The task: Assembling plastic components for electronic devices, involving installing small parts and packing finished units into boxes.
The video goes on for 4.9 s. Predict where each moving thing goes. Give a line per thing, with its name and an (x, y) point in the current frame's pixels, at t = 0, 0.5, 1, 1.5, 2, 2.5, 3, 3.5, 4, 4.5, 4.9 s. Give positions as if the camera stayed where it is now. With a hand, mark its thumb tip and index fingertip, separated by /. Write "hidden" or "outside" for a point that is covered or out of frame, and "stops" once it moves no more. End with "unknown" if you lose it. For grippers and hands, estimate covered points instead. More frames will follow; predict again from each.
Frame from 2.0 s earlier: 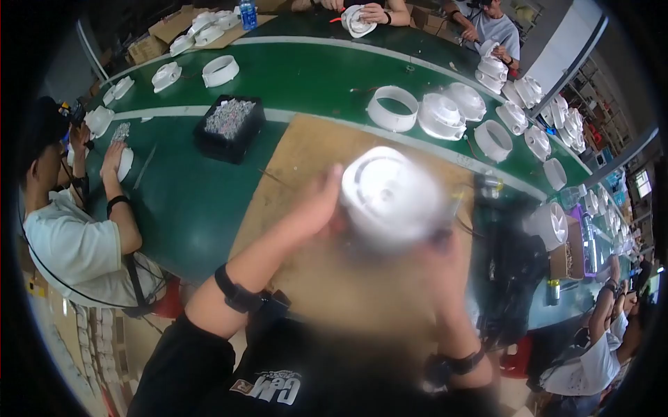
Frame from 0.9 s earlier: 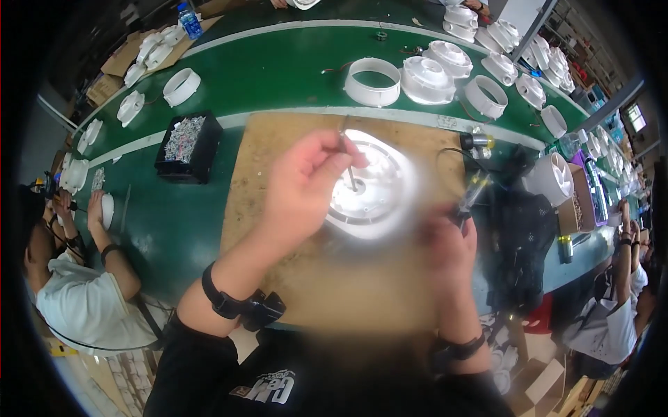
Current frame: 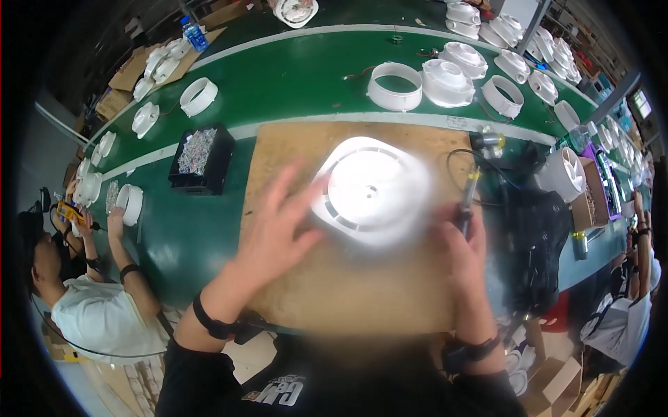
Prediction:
white plastic fan housing: (371, 192) (318, 96) (334, 86) stops
thin metal hex key: (309, 183) (277, 198) stops
black-handled pliers with yellow-taped tips: (467, 206) (469, 203) (593, 293) (579, 334) (568, 357) (560, 371) (558, 284) (382, 326) (314, 312) (315, 304) (318, 301)
white plastic fan housing: hidden hidden hidden hidden (491, 381) (547, 345) (485, 297) (266, 259) (275, 248) (278, 243) (280, 242)
left hand: (312, 223)/(323, 177) (277, 100)/(289, 98) (281, 117)/(283, 111) (287, 255)/(289, 244) (280, 260)/(283, 247) (294, 264)/(298, 250) (427, 339)/(453, 256) (264, 263)/(248, 218) (279, 224)/(277, 194) (285, 213)/(285, 191) (289, 216)/(290, 192)
right hand: (445, 225)/(449, 206) (447, 224)/(445, 207) (610, 304)/(600, 274) (496, 371)/(494, 371) (486, 373)/(490, 373) (553, 368)/(554, 367) (525, 300)/(532, 276) (408, 348)/(362, 331) (350, 316)/(307, 332) (354, 300)/(309, 323) (359, 296)/(315, 320)

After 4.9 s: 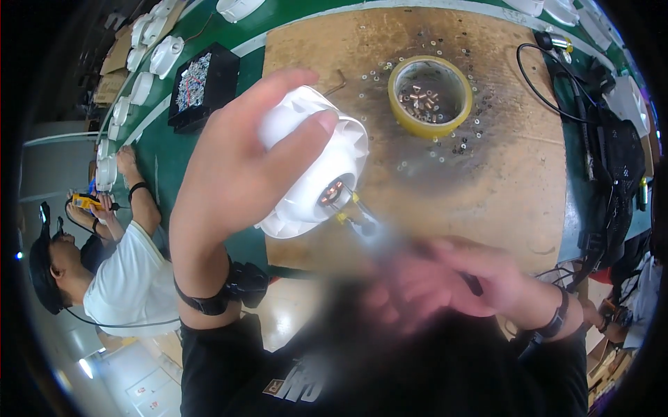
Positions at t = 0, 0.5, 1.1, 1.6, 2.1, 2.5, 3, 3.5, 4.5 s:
black-handled pliers with yellow-taped tips: (378, 244) (381, 242) (381, 245) (372, 240) (384, 237) (399, 207) (544, 152) hidden hidden
white plastic fan housing: (313, 163) (317, 165) (325, 169) (325, 168) (372, 142) (337, 155) (399, 174) (647, 215) (642, 201)
left hand: (322, 121)/(319, 89) (328, 132)/(324, 95) (337, 139)/(333, 97) (332, 124)/(323, 103) (392, 143)/(368, 106) (359, 119)/(329, 87) (343, 82)/(410, 64) (494, 233)/(495, 189) (426, 208)/(420, 179)
right hand: (438, 234)/(374, 270) (424, 240)/(386, 265) (426, 264)/(359, 275) (410, 262)/(379, 285) (401, 296)/(421, 259) (436, 252)/(445, 217) (529, 187)/(509, 181) unknown

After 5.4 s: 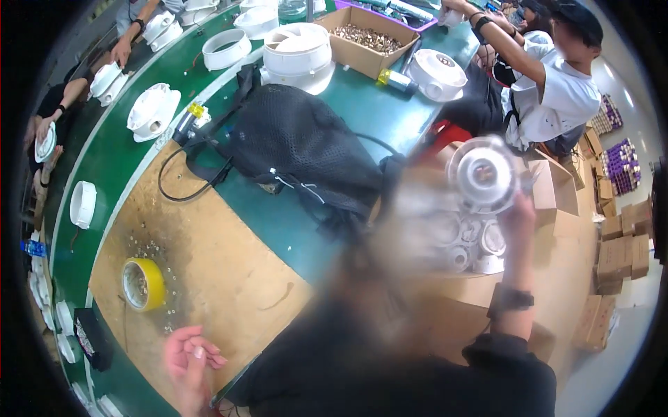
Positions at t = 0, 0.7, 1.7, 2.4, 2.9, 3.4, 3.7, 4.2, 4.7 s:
black-handled pliers with yellow-taped tips: (525, 186) (217, 280) (182, 377) (180, 377) (172, 376) (177, 355) (170, 366) (183, 364) (203, 342)
white plastic fan housing: (483, 175) (126, 365) (135, 365) (136, 355) (137, 356) (137, 354) (138, 354) (146, 355) (140, 355)
left hand: (196, 344)/(194, 327) (123, 376)/(107, 347) (119, 337)/(118, 329) (131, 319)/(125, 317) (126, 319)/(125, 320) (126, 310)/(126, 318) (122, 308)/(124, 318) (127, 306)/(126, 314) (123, 314)/(124, 319)
right hand: (517, 193)/(510, 184) (237, 328)/(222, 275) (188, 369)/(201, 388) (188, 366)/(189, 394) (187, 383)/(191, 398) (207, 365)/(196, 351) (194, 385)/(204, 384) (202, 379)/(210, 375) (225, 370)/(226, 348)

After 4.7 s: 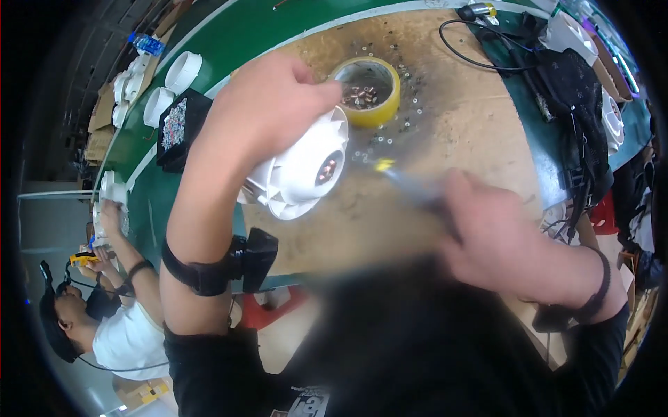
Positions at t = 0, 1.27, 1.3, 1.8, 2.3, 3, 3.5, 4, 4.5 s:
black-handled pliers with yellow-taped tips: (426, 194) hidden hidden (633, 158) (625, 139) (528, 101) (409, 260) (359, 239) (361, 231)
white plastic fan housing: (612, 121) (612, 121) (612, 121) (612, 121) (610, 117) (449, 115) (275, 192) (287, 178) (291, 178)
white plastic fan housing: (297, 162) (638, 159) (634, 154) (631, 139) (631, 139) (631, 139) hidden hidden hidden
left hand: (334, 95)/(306, 108) (417, 166)/(429, 162) (415, 166)/(428, 164) (384, 184)/(397, 178) (413, 202)/(424, 192) (472, 198)/(385, 71) (263, 197)/(243, 148) (289, 137)/(297, 116) (299, 136)/(308, 119)
right hand: (439, 240)/(449, 217) (642, 183)/(637, 173) (640, 184)/(635, 176) (626, 151)/(627, 155) (618, 139)/(616, 145) (505, 157)/(510, 124) (431, 242)/(383, 266) (401, 231)/(365, 267) (410, 218)/(370, 265)

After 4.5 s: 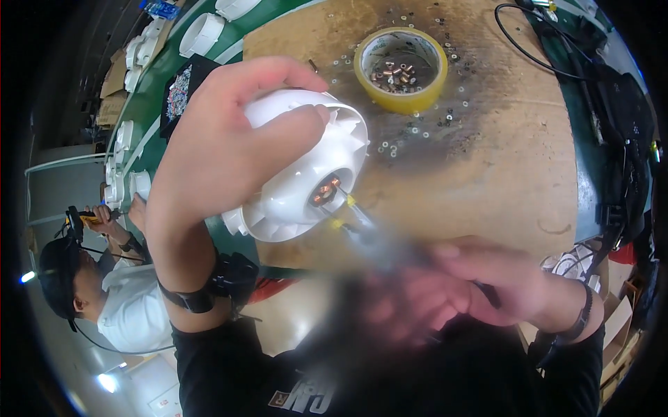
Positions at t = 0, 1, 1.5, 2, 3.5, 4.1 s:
black-handled pliers with yellow-taped tips: (378, 246) (388, 242) (390, 236) (383, 242) (400, 241) (439, 210)
white plastic fan housing: (303, 165) (303, 165) (302, 163) (308, 166) (317, 210) (350, 184)
left hand: (312, 120)/(327, 97) (322, 116)/(329, 96) (341, 108)/(331, 104) (339, 102)/(318, 103) (362, 123)/(335, 110) (405, 90)/(370, 85)
right hand: (439, 243)/(382, 283) (416, 261)/(373, 274) (447, 281)/(393, 296) (439, 295)/(394, 291) (413, 251)/(443, 276) (453, 254)/(454, 214)

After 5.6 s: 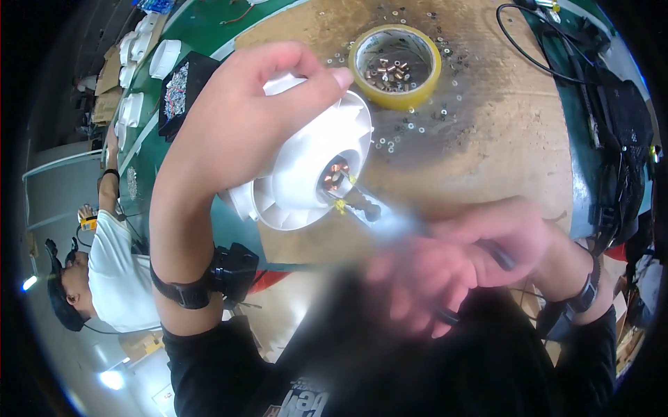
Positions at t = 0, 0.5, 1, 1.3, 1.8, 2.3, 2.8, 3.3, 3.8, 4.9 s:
black-handled pliers with yellow-taped tips: (388, 225) (390, 219) (410, 205) (410, 208) (505, 268) (632, 254) (650, 249) (578, 243) hidden hidden
white plastic fan housing: (305, 156) (311, 153) (331, 162) (328, 168) (309, 153) hidden hidden hidden hidden hidden
left hand: (343, 82)/(324, 95) (346, 89)/(334, 97) (373, 107)/(345, 98) (369, 118)/(341, 100) (363, 76)/(352, 49) (610, 154)/(605, 161) (475, 259)/(509, 193) (479, 248)/(505, 182) (467, 248)/(500, 182) (532, 275)/(562, 183)
right hand: (436, 225)/(385, 276) (432, 221)/(380, 273) (453, 259)/(449, 220) (433, 278)/(433, 261) (514, 331)/(493, 299) (621, 222)/(616, 206) (651, 225)/(647, 222) (578, 246)/(578, 247) (515, 245)/(525, 239) (639, 259)/(634, 241)

